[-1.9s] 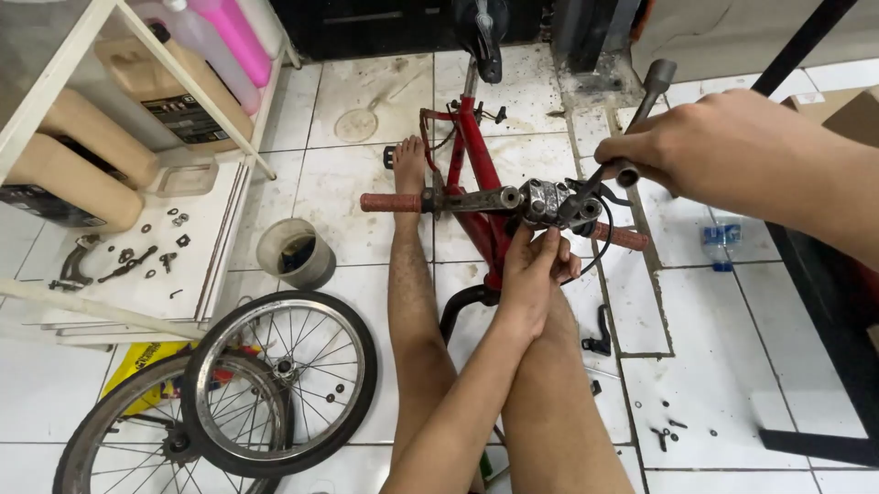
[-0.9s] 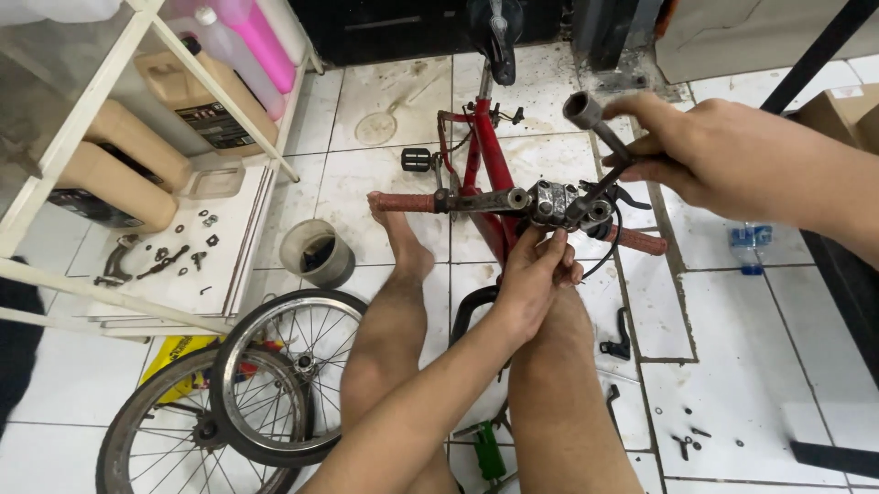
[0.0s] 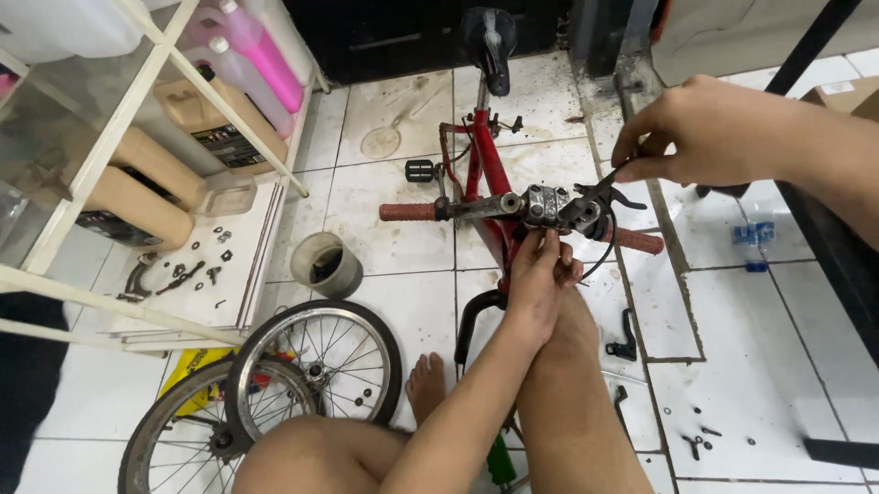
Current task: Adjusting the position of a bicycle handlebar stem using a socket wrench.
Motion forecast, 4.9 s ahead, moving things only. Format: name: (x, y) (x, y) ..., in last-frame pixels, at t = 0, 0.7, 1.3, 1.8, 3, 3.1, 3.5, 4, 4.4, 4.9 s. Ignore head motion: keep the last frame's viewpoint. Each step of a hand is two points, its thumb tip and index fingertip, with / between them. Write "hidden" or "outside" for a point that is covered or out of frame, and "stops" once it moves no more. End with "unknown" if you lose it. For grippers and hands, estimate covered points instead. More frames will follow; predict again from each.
Y-shaped metal socket wrench: (637, 156) (587, 159) (591, 133) (605, 142) hidden hidden (596, 156) (616, 162) (622, 173) (612, 175)
left hand: (554, 228)/(561, 243) (551, 229)/(557, 244) (546, 222)/(564, 227) (565, 224)/(576, 228) (549, 230)/(559, 238) stops
right hand: (623, 177)/(621, 171) (581, 177)/(589, 169) (589, 174)/(595, 154) (569, 157)/(572, 159) unknown

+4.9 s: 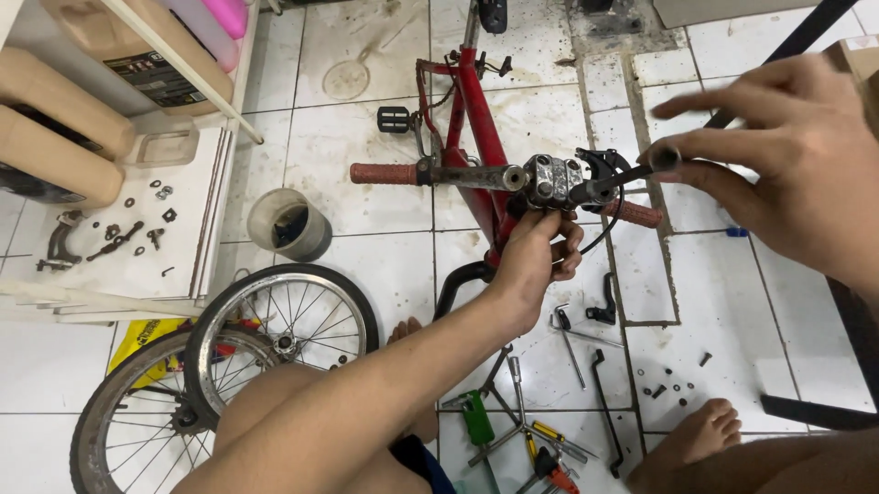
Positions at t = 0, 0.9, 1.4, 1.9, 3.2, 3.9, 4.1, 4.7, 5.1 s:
Y-shaped metal socket wrench: (657, 165) (671, 178) (708, 128) (639, 125) (659, 158) (663, 137) (651, 139) (644, 147) (648, 133)
left hand: (556, 214)/(568, 224) (555, 216)/(563, 224) (556, 219)/(563, 228) (560, 214)/(567, 226) (561, 216)/(576, 217) (566, 219)/(577, 218) (566, 195)/(585, 207) stops
right hand: (665, 162)/(653, 148) (681, 199)/(686, 159) (704, 153)/(694, 132) (624, 153)/(630, 123) (626, 171)/(623, 161) (636, 133)/(637, 76) (657, 121)/(645, 64) (631, 130)/(608, 85) (648, 114)/(603, 140)

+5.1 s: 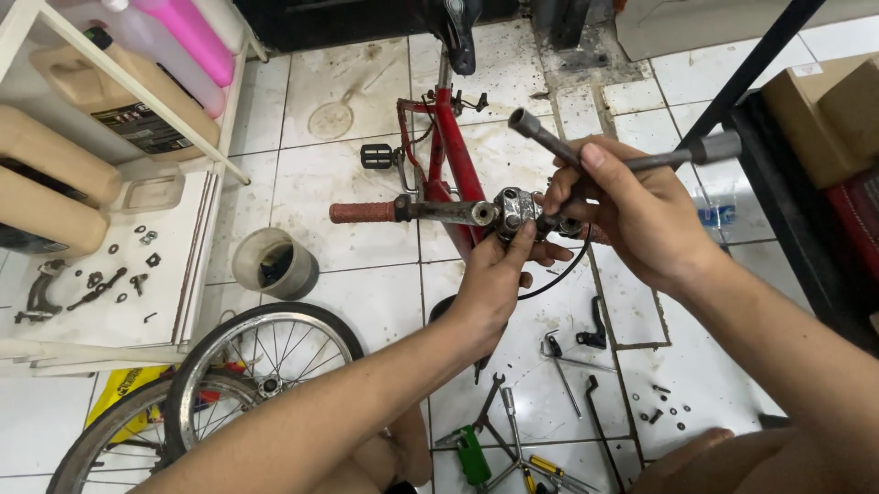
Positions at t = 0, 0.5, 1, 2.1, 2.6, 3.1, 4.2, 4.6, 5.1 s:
Y-shaped metal socket wrench: (591, 165) (595, 152) (596, 156) (610, 146) (604, 161) (589, 178) (596, 157) (606, 174) (585, 150)
left hand: (530, 220)/(546, 230) (531, 221)/(543, 232) (525, 223)/(547, 231) (543, 240)/(545, 255) (533, 231)/(546, 244) (527, 211)/(547, 246) (540, 219)/(554, 244) (526, 217)/(547, 230) (522, 220)/(534, 233)
right hand: (587, 147)/(551, 172) (607, 115)/(582, 165) (573, 112)/(595, 171) (618, 127)/(584, 113) (613, 136)/(575, 137) (584, 155)/(559, 200) (551, 150)/(546, 181) (577, 138)/(586, 191) (566, 185)/(617, 191)

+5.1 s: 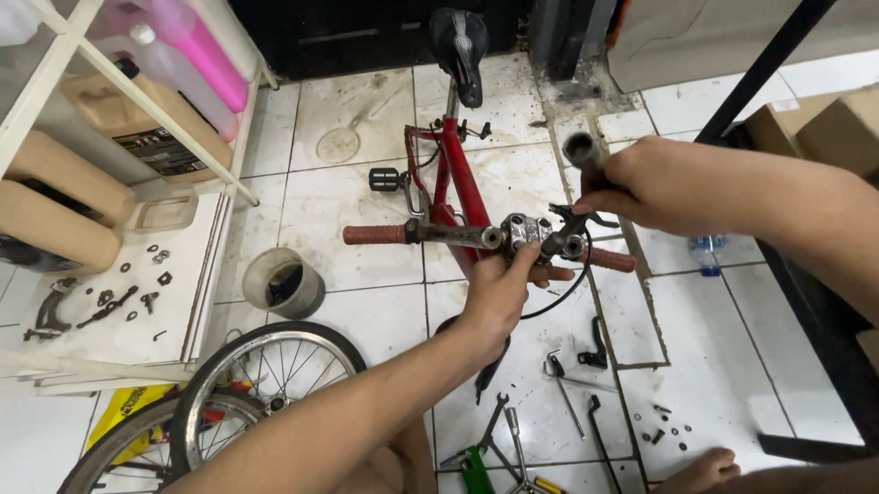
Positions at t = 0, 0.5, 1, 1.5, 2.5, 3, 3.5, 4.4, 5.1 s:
Y-shaped metal socket wrench: (592, 178) (601, 205) (585, 190) (617, 171) (599, 214) (584, 219) (598, 220) (623, 178) (582, 191)
left hand: (535, 241)/(546, 252) (532, 243)/(549, 255) (527, 237)/(550, 254) (532, 238)/(548, 266) (533, 240)/(551, 261) (533, 241)/(554, 258) (531, 243)/(546, 262) (536, 247)/(551, 273) (534, 244)/(552, 271)
right hand: (577, 209)/(622, 215) (585, 245)/(579, 210) (585, 194)/(593, 186) (688, 105)/(571, 126) (589, 229)/(606, 208) (601, 255)/(564, 201) (573, 249)/(560, 221) (612, 177)/(609, 165) (569, 199)/(567, 183)

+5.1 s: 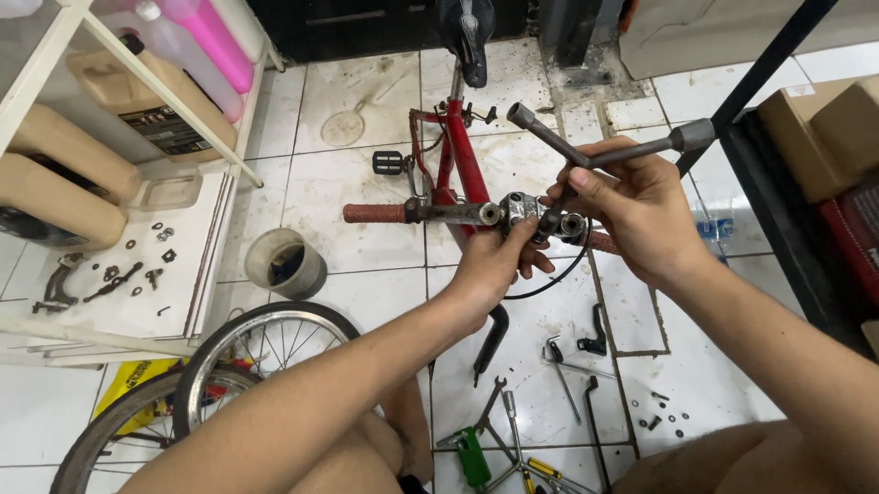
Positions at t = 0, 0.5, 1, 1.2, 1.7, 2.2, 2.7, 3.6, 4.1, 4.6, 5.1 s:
Y-shaped metal socket wrench: (584, 163) (583, 175) (588, 177) (592, 187) (585, 169) (609, 163) (627, 147) (600, 161) (594, 162) (591, 163) (598, 167)
right hand: (571, 171)/(569, 156) (546, 209)/(568, 193) (554, 202)/(544, 182) (555, 204)/(560, 164) (563, 186)/(553, 167) (579, 174)/(579, 154) (604, 153)/(598, 130) (578, 174)/(575, 137) (555, 188)/(590, 158) (564, 188)/(580, 172) (555, 189)/(564, 164)

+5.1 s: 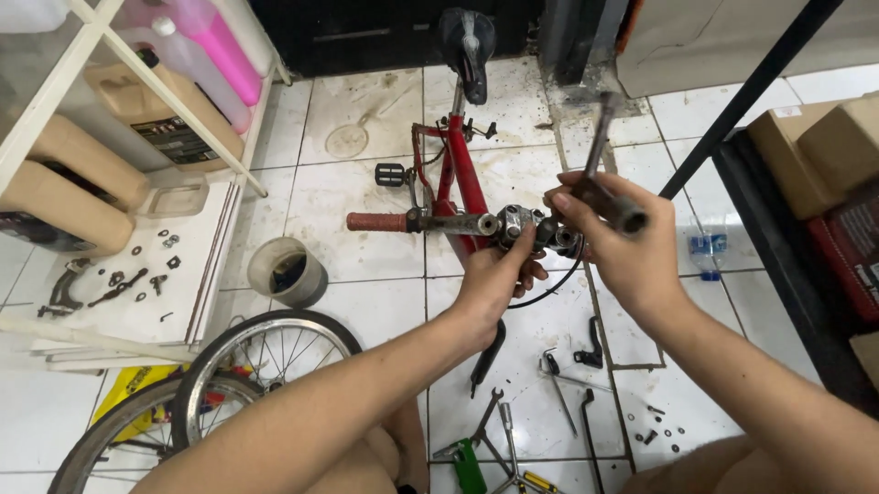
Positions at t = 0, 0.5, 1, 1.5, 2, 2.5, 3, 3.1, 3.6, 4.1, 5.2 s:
Y-shaped metal socket wrench: (589, 184) (599, 183) (577, 193) (579, 189) (626, 198) (634, 208) (658, 215) (666, 216) (590, 264) (584, 289) (578, 290)
left hand: (532, 228)/(545, 262) (530, 229)/(544, 260) (529, 234)/(545, 261) (530, 234)/(546, 260) (532, 234)/(545, 261) (547, 238)/(554, 260) (563, 233)/(568, 264) (559, 234)/(563, 258) (550, 239)/(552, 268) (550, 236)/(530, 273) (543, 234)/(524, 252)
right hand: (549, 204)/(558, 181) (569, 199)/(578, 188) (546, 215)/(576, 182) (560, 206)/(549, 180) (587, 186)/(573, 184) (610, 197)/(591, 203) (631, 203)/(612, 202) (635, 209)/(618, 209) (587, 259)/(582, 243) (545, 266)/(583, 246) (552, 274)/(548, 266)

